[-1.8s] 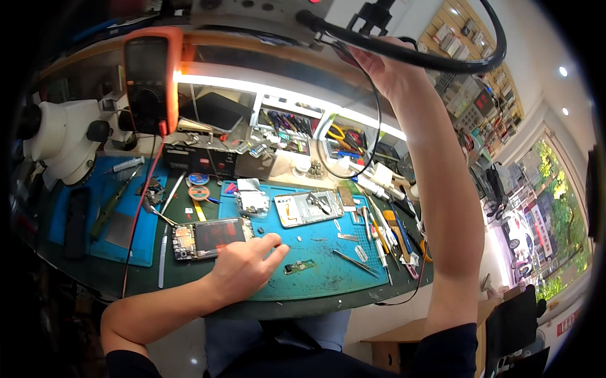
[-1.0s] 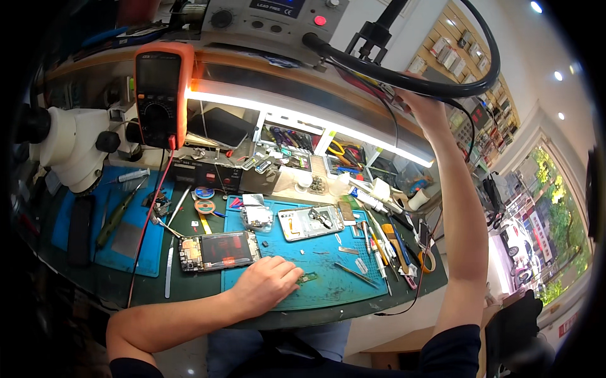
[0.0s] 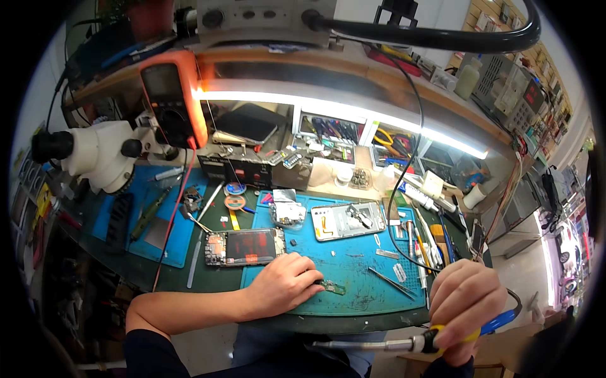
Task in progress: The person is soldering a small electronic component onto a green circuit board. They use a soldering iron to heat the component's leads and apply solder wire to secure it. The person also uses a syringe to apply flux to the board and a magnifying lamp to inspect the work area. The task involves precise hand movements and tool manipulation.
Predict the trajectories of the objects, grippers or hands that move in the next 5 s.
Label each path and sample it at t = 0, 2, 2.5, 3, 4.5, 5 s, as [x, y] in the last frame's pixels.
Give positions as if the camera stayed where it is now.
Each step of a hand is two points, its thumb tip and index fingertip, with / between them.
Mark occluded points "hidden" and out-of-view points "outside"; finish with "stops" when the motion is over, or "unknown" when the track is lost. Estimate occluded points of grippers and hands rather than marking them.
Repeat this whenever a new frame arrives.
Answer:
blue and yellow soldering iron: [426, 341] [375, 308] stops
right hand: [448, 362]/[438, 337] [369, 317]/[368, 300] stops

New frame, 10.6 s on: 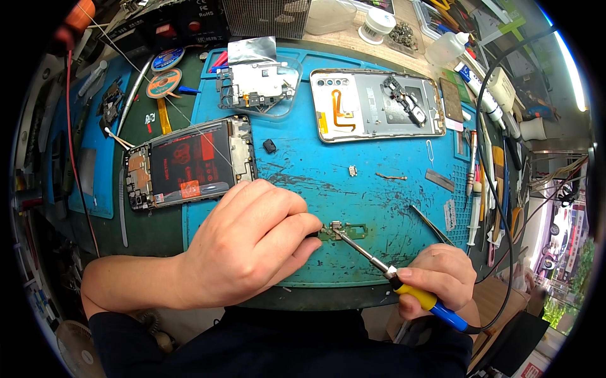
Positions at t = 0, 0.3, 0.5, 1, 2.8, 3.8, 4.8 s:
blue and yellow soldering iron: [402, 284] [403, 284] [406, 287] [425, 284] hidden [421, 265] [420, 268]
small green circuit board: [341, 232] [340, 231] [341, 231] [339, 232] [340, 232] [329, 238] [331, 239]
left hand: [302, 243]/[312, 224] [302, 243]/[312, 224] [302, 242]/[312, 224] [302, 243]/[313, 225] [319, 234]/[352, 203] [304, 233]/[319, 217] [305, 234]/[320, 216]
right hand: [391, 293]/[397, 271] [392, 291]/[398, 270] [394, 293]/[400, 272] [415, 298]/[422, 270] unknown

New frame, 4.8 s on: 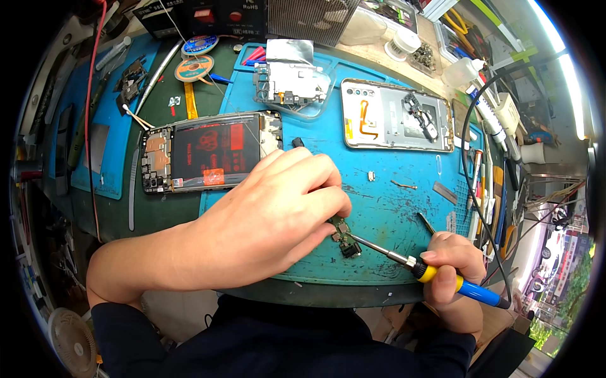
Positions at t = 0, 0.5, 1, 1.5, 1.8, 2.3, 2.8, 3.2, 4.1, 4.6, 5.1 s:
blue and yellow soldering iron: [424, 271] [413, 278] [413, 278] [413, 276] [414, 275] [431, 284] hidden hidden [566, 195] [433, 281] [417, 281]
small green circuit board: [345, 238] [344, 238] [344, 238] [344, 237] [344, 237] [342, 239] [342, 222] [350, 227] [342, 227] [344, 236] [344, 242]
right hand: [428, 268]/[423, 257] [417, 275]/[413, 265] [417, 275]/[414, 262] [417, 275]/[412, 262] [417, 274]/[413, 261] [440, 289]/[438, 270] unknown

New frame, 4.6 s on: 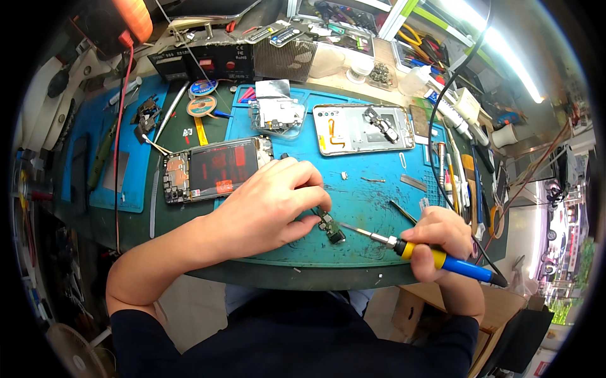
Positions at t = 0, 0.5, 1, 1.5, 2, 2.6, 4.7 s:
blue and yellow soldering iron: [410, 250] [397, 253] [393, 255] [390, 257] [391, 260] [388, 265] [389, 260]
right hand: [408, 245]/[408, 236] [400, 256]/[392, 240] [395, 256]/[388, 242] [391, 263]/[386, 248] [391, 265]/[386, 250] [389, 272]/[385, 254] [391, 262]/[385, 249]

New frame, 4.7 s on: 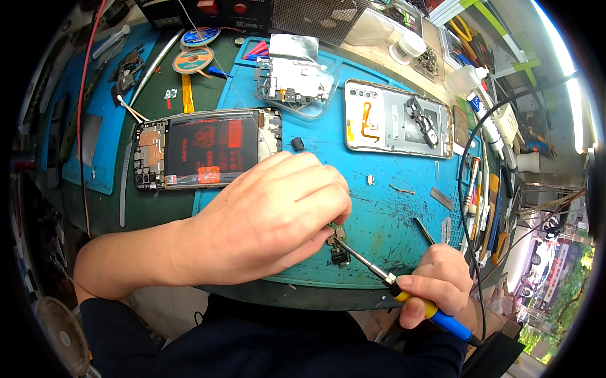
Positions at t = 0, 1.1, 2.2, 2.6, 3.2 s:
right hand: [404, 296]/[401, 278] [401, 302]/[397, 279] [399, 304]/[398, 280] [399, 304]/[397, 280] [406, 307]/[412, 284]

